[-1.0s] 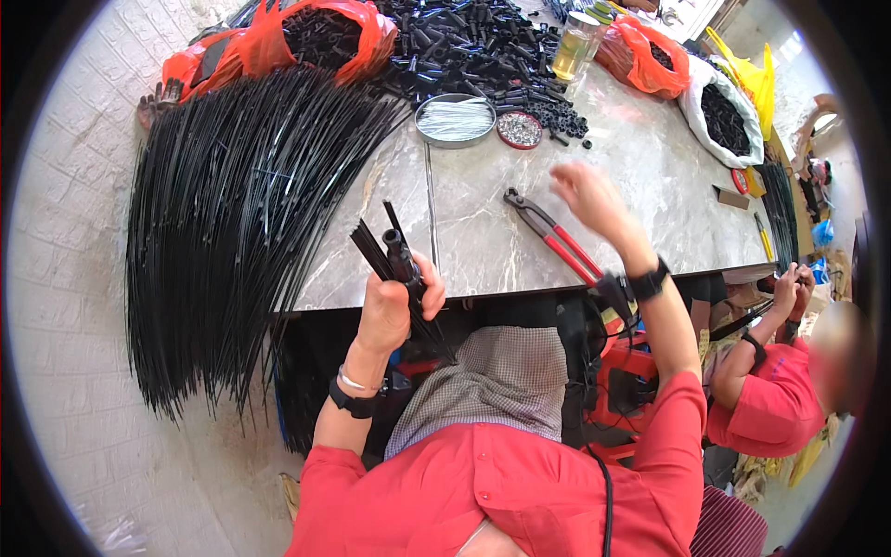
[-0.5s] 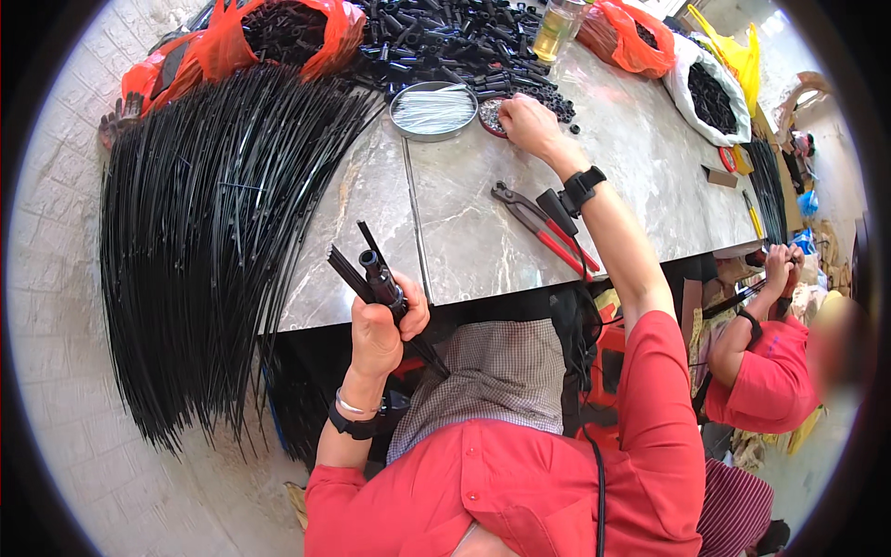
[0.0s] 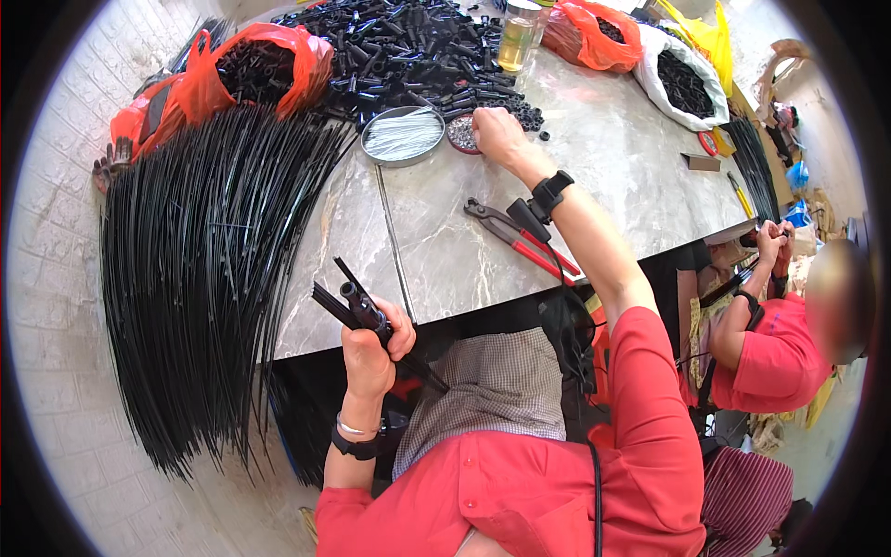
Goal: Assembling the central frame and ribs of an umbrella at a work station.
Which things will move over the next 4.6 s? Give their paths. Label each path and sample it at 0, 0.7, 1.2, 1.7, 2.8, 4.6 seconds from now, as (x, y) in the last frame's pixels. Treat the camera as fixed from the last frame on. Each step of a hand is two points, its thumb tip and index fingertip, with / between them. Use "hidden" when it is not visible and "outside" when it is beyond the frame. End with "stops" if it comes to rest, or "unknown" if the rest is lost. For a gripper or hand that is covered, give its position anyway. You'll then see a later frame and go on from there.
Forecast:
black umbrella frame with ribs: (373, 319) (376, 321) (383, 315) (381, 313) (352, 373) hidden
left hand: (353, 340)/(396, 324) (362, 337)/(398, 326) (370, 336)/(405, 324) (371, 334)/(405, 321) (324, 389)/(365, 361) unknown
right hand: (483, 130)/(480, 130) (479, 136)/(477, 136) (476, 126)/(477, 125) (481, 121)/(484, 128) (496, 200)/(485, 205) (471, 302)/(456, 299)

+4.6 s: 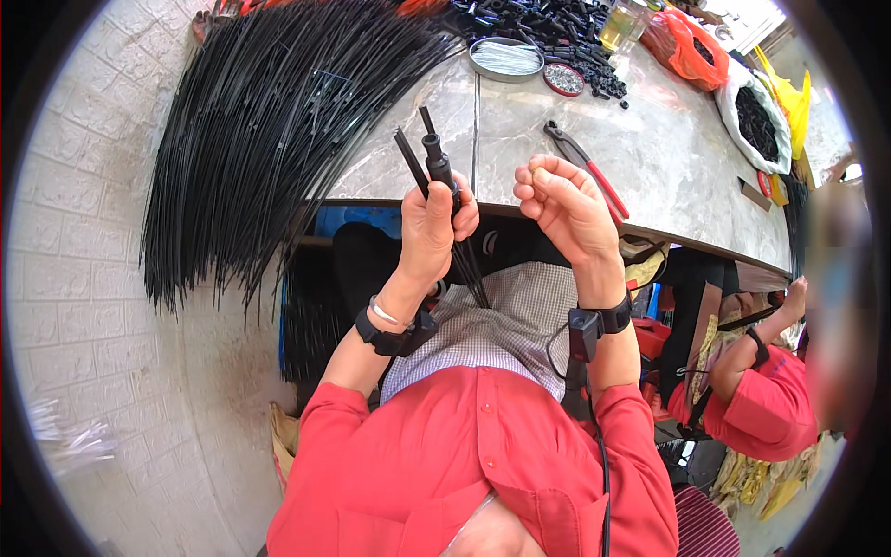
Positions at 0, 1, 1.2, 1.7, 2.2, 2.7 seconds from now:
black umbrella frame with ribs: hidden (462, 182) (453, 183) (481, 176) (488, 176) (492, 179)
right hand: (543, 172)/(532, 166) (513, 183)/(503, 177) (514, 195)/(502, 191) (517, 188)/(517, 171) (514, 194)/(515, 175) (518, 195)/(519, 179)

